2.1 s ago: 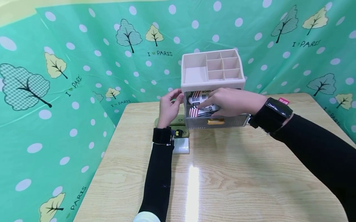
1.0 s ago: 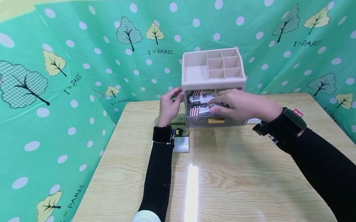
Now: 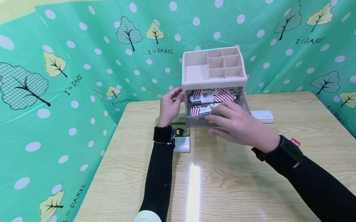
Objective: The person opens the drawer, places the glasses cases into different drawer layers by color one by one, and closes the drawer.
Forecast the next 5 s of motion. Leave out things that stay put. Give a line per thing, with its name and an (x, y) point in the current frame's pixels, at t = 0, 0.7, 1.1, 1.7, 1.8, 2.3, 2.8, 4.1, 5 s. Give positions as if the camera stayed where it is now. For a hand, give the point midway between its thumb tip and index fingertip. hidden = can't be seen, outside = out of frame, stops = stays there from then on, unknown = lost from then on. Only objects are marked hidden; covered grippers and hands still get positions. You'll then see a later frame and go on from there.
upper translucent drawer with gold handle: (217, 115) (217, 115) (218, 115) (218, 114) (217, 113) (217, 109) (216, 105) (215, 98) (214, 95)
right hand: (206, 126) (209, 123) (211, 122) (212, 119) (212, 118) (212, 113) (212, 108) (210, 97) (209, 93)

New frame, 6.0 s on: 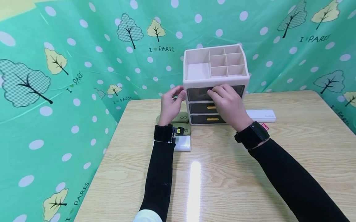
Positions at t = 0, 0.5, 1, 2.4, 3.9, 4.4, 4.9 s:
right hand: (209, 92) (210, 94) (210, 101) (210, 107) stops

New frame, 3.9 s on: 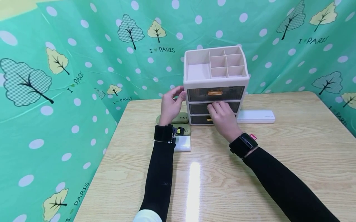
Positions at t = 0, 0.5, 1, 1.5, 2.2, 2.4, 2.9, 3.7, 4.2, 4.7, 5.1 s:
middle translucent drawer with gold handle: (214, 108) (214, 108) (215, 110) (215, 112) (215, 113) (215, 113) (216, 115) (216, 117) stops
right hand: (209, 107) (209, 107) (209, 109) (210, 111) (210, 113) (211, 114) (211, 117) (212, 122) (213, 124) (213, 126) (212, 127)

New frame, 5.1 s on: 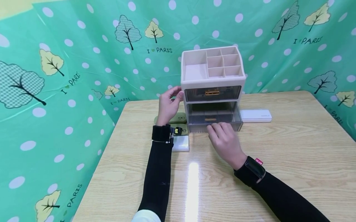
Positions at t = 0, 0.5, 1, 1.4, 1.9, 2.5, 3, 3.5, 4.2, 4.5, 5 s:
right hand: (209, 127) (208, 129) (207, 132) (209, 133) (208, 135) (215, 125) (244, 104) (253, 95) (240, 112) (240, 115) (244, 119)

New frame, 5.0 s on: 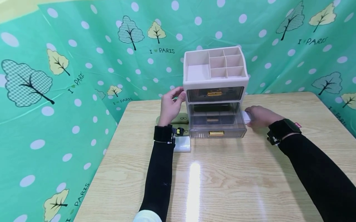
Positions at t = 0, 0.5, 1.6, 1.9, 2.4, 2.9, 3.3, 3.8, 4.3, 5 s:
white rectangular glasses case: (256, 119) (258, 122) (264, 106) (266, 99) (263, 87) (247, 88) (229, 100) (220, 109) (217, 113) (216, 118)
right hand: (246, 120) (250, 122) (258, 101) (262, 94) (263, 86) (241, 92) (224, 103) (216, 112) (208, 115) (204, 119)

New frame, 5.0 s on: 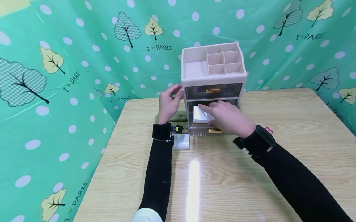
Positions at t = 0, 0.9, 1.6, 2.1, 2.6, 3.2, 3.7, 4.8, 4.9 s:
white rectangular glasses case: (212, 115) (212, 118) (212, 115) (212, 111) (213, 111) (213, 110) (212, 110) stops
right hand: (202, 116) (205, 120) (212, 118) (214, 111) (216, 114) (216, 115) (216, 117) (212, 111) (212, 111)

